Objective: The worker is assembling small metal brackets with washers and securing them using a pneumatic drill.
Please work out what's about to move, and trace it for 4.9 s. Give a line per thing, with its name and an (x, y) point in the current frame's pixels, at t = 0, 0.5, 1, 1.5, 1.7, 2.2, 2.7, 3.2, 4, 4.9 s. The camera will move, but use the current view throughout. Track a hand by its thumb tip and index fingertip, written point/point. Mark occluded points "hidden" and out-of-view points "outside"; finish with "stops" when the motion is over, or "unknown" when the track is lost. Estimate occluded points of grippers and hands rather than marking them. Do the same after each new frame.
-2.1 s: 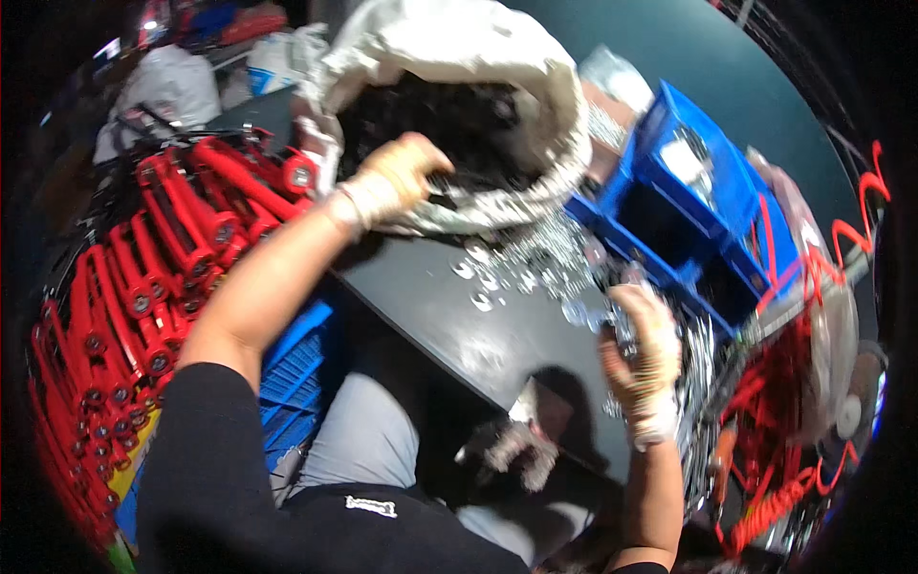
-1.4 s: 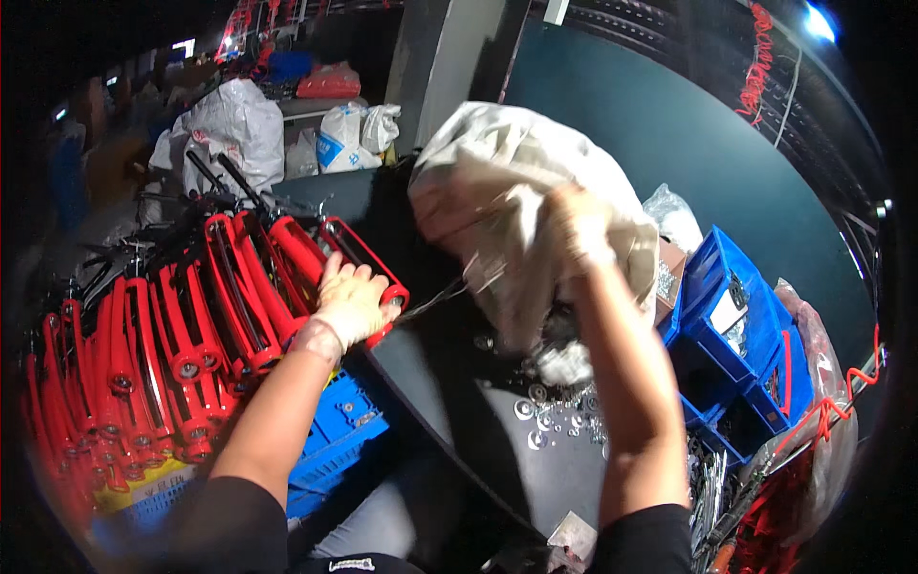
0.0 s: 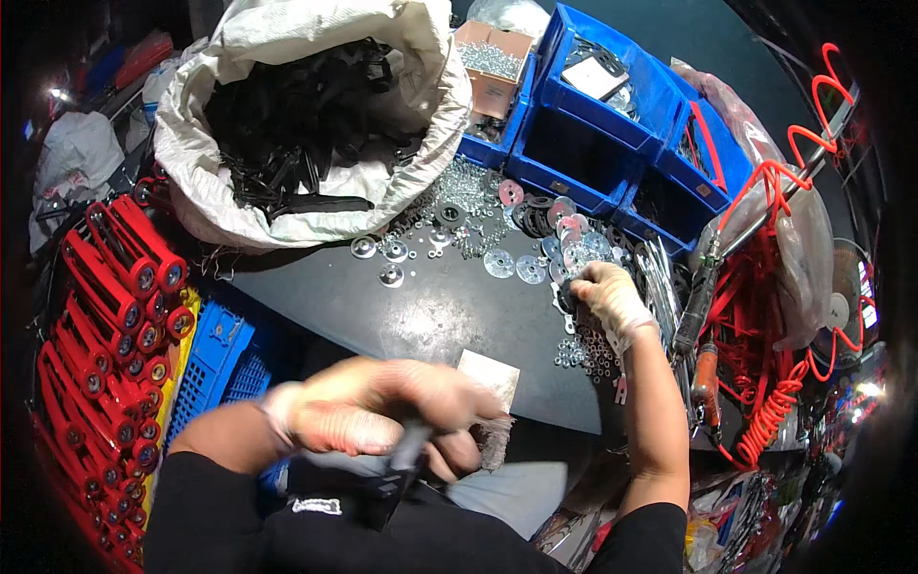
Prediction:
black caulking gun handle: (404, 462) (447, 310) (506, 285) (467, 302) (486, 285) (502, 306) (491, 305) (500, 315) (456, 393) (426, 527)
hooked steel rod: hidden hidden hidden hidden hidden hidden (659, 343) (606, 401) (546, 439) hidden
small metal release plate: hidden hidden hidden hidden (624, 260) (509, 352) (507, 318) (519, 312) hidden hidden
left hand: (378, 467)/(447, 449) (427, 331)/(454, 305) (507, 323)/(511, 300) (474, 338)/(474, 318) (491, 311)/(493, 304) (499, 324)/(509, 321) (496, 356)/(497, 308) (511, 358)/(524, 309) (461, 464)/(500, 416) (451, 535)/(454, 521)
right hand: (576, 288)/(578, 282) (598, 308)/(600, 297) (527, 324)/(527, 310) (553, 311)/(551, 302) (612, 275)/(620, 271) (533, 351)/(541, 366) (644, 379)/(667, 354) (605, 423)/(606, 391) (579, 315)/(582, 304) (459, 563)/(471, 498)

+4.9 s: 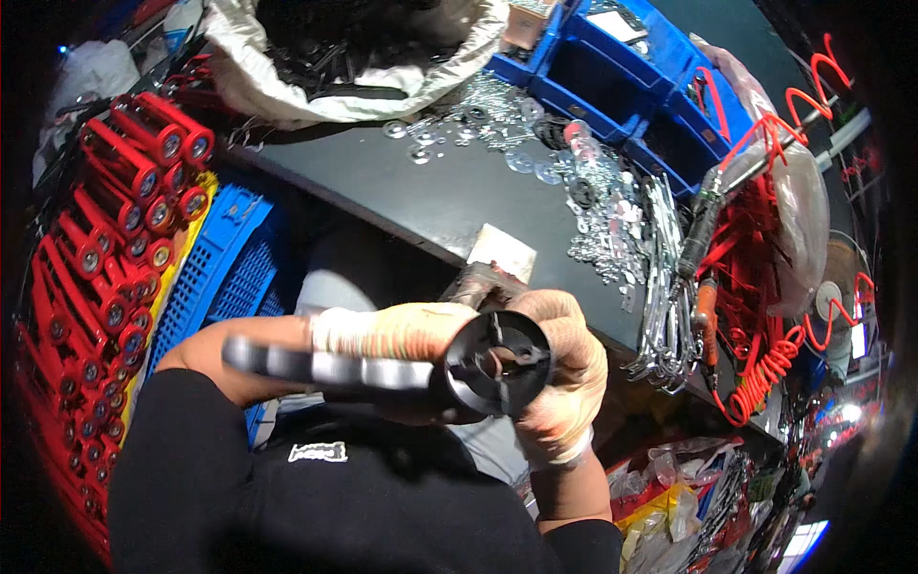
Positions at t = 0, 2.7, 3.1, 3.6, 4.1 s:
black caulking gun handle: (452, 373) (462, 365) (470, 360) (466, 364) (465, 339)
red caulking gun frame: hidden (656, 318) (657, 296) (639, 269) (642, 272)
round perforated metal washer: hidden hidden (610, 166) (495, 304) (500, 301)
left hand: (475, 392)/(478, 378) (515, 345)/(526, 292) (513, 332)/(524, 282) (516, 349)/(526, 274) (474, 187)/(480, 161)
right hand: (493, 407)/(507, 328) (566, 216)/(565, 207) (601, 161)/(611, 167) (517, 295)/(532, 280) (707, 337)/(712, 326)

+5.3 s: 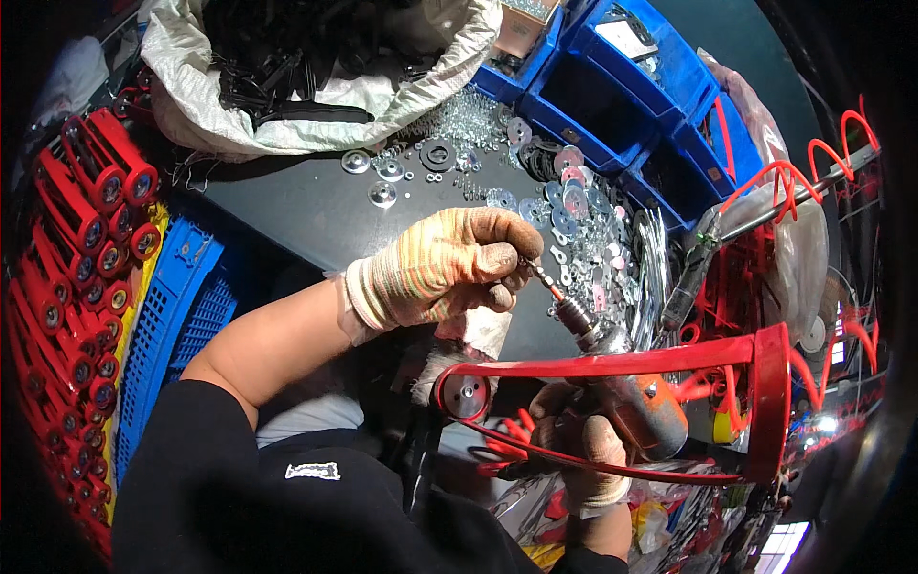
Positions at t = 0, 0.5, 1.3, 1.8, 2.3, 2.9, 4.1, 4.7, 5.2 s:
black caulking gun handle: (425, 430) (425, 430) (427, 449) (422, 453) (438, 462) (420, 434) (420, 434) (420, 434) (424, 462)
red caulking gun frame: (624, 402) (624, 402) (641, 444) (640, 435) (665, 455) (615, 406) (615, 406) (615, 406) (634, 421)
orange pneumatic drill: (634, 395) (619, 437) (608, 447) (610, 453) (663, 454) (660, 410) (633, 391) (625, 452) (620, 437)
left hand: (517, 250)/(532, 250) (497, 283)/(506, 264) (452, 425)/(454, 406) (446, 425)/(459, 405) (453, 437)/(466, 410) (478, 149)/(491, 146) (505, 213)/(509, 235) (540, 259)/(544, 296) (458, 430)/(496, 369)
right hand: (600, 427)/(565, 383) (604, 475)/(600, 421) (603, 455)/(577, 430) (657, 448)/(616, 434) (769, 565)/(752, 561) (655, 484)/(623, 449) (558, 419)/(550, 409) (555, 441)/(542, 422) (630, 487)/(612, 465)

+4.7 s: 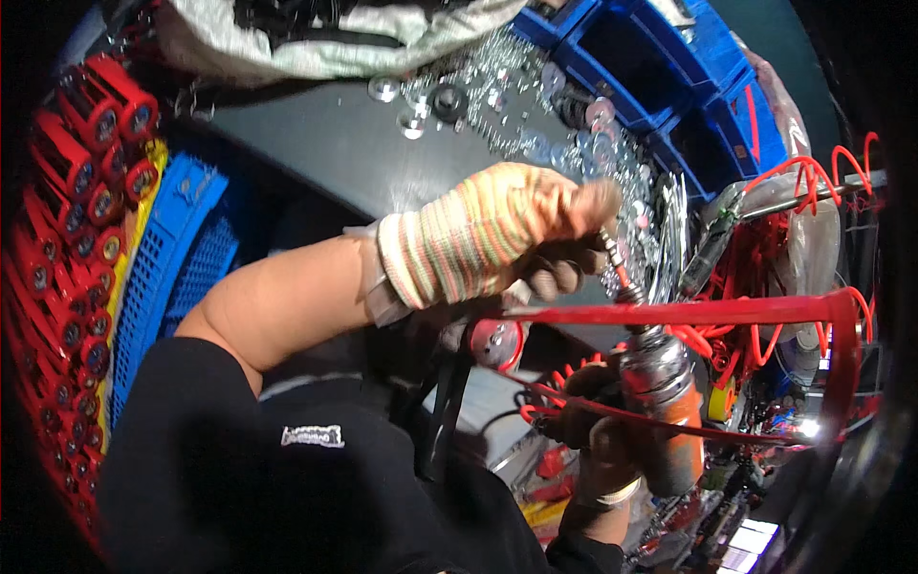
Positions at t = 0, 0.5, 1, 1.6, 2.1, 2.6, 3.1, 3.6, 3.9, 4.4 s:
black caulking gun handle: (448, 387) (450, 416) (447, 387) (449, 387) (455, 387) (452, 401) (447, 410) (375, 364) (219, 352) (458, 362)
red caulking gun frame: (674, 362) (671, 379) (662, 382) (670, 370) (679, 369) (672, 398) (679, 355) (110, 178) hidden (452, 45)
hooked steel rod: hidden hidden hidden hidden hidden hidden hidden (501, 453) (431, 411) (467, 118)
orange pneumatic drill: (663, 409) (668, 400) (649, 390) (660, 403) (657, 395) (633, 402) (629, 369) (703, 329) (709, 323) (709, 323)
left hand: (601, 198)/(590, 241) (488, 380)/(533, 315) (484, 341)/(526, 325) (487, 342)/(525, 324) (487, 352)/(522, 330) (483, 361)/(525, 336) (515, 378)/(537, 310) (366, 318)/(404, 166) (56, 339)/(157, 78) (509, 272)/(565, 206)
right hand: (582, 396)/(567, 376) (666, 446)/(635, 425) (599, 414)/(587, 417) (601, 438)/(598, 430) (580, 411)/(590, 388) (584, 351)/(577, 334) (633, 412)/(608, 367) (678, 356)/(692, 332) (483, 443)/(477, 424) (528, 403)/(526, 373)

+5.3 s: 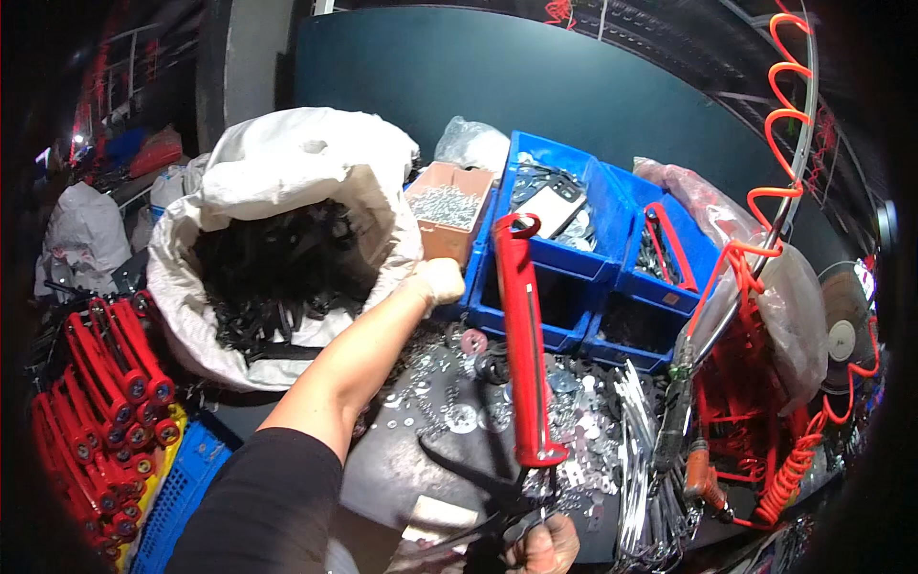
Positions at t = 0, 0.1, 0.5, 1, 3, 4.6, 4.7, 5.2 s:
black caulking gun handle: (509, 514) (477, 521) (498, 506) (489, 514) outside hidden hidden hidden
red caulking gun frame: (525, 342) (455, 334) (499, 335) (498, 336) (325, 480) outside outside hidden
hooked steel rod: (534, 359) (473, 356) (512, 354) (510, 358) (383, 542) hidden hidden hidden
black straight pneumatic screwdriver: (673, 423) (673, 423) (673, 423) (673, 423) (673, 423) (645, 559) (684, 541) (678, 413)
left hand: (451, 285)/(452, 285) (443, 290)/(442, 289) (451, 292)/(438, 284) (448, 263)/(448, 259) (193, 424)/(234, 322) outside/(490, 569) outside unknown
right hand: (539, 525)/(531, 531) (537, 527)/(525, 534) (531, 526)/(527, 531) (527, 534)/(524, 524) outside outside/(610, 516) (660, 565)/(666, 490) (669, 442)/(695, 401)

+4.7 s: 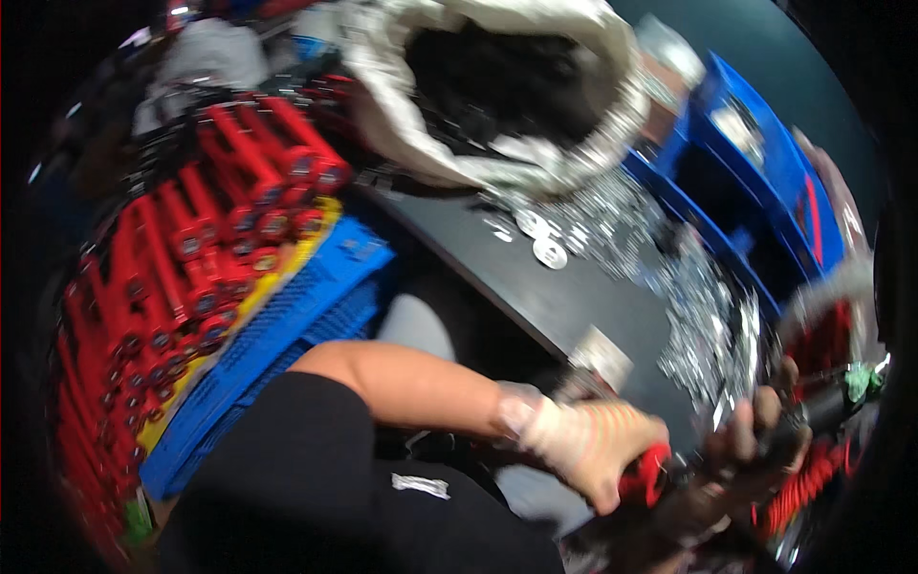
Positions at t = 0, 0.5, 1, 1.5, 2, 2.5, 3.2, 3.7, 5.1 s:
red caulking gun frame: (645, 471) (146, 236) hidden hidden hidden hidden hidden hidden hidden
black straight pneumatic screwdriver: (796, 423) (770, 365) (780, 336) (777, 357) stops
black caulking gun handle: hidden hidden (465, 80) (592, 401) (619, 242) (655, 271) (646, 263) (652, 292) (615, 239)
small metal release plate: hidden hidden hidden hidden hidden hidden (709, 320) (660, 318) hidden
left hand: (606, 501)/(649, 460) (153, 277)/(168, 236) (446, 61)/(464, 51) (531, 428)/(582, 391) (619, 254)/(622, 245) (651, 307)/(652, 283) (648, 291)/(648, 280) (652, 310)/(655, 306) (617, 287)/(604, 206)
right hand: (782, 435)/(794, 374) (751, 389)/(784, 363) (756, 368)/(772, 346) (646, 271)/(648, 261) (680, 290)/(675, 275) (665, 311)/(661, 310) (713, 319)/(698, 316) (679, 329)/(677, 287) (664, 419)/(654, 411)

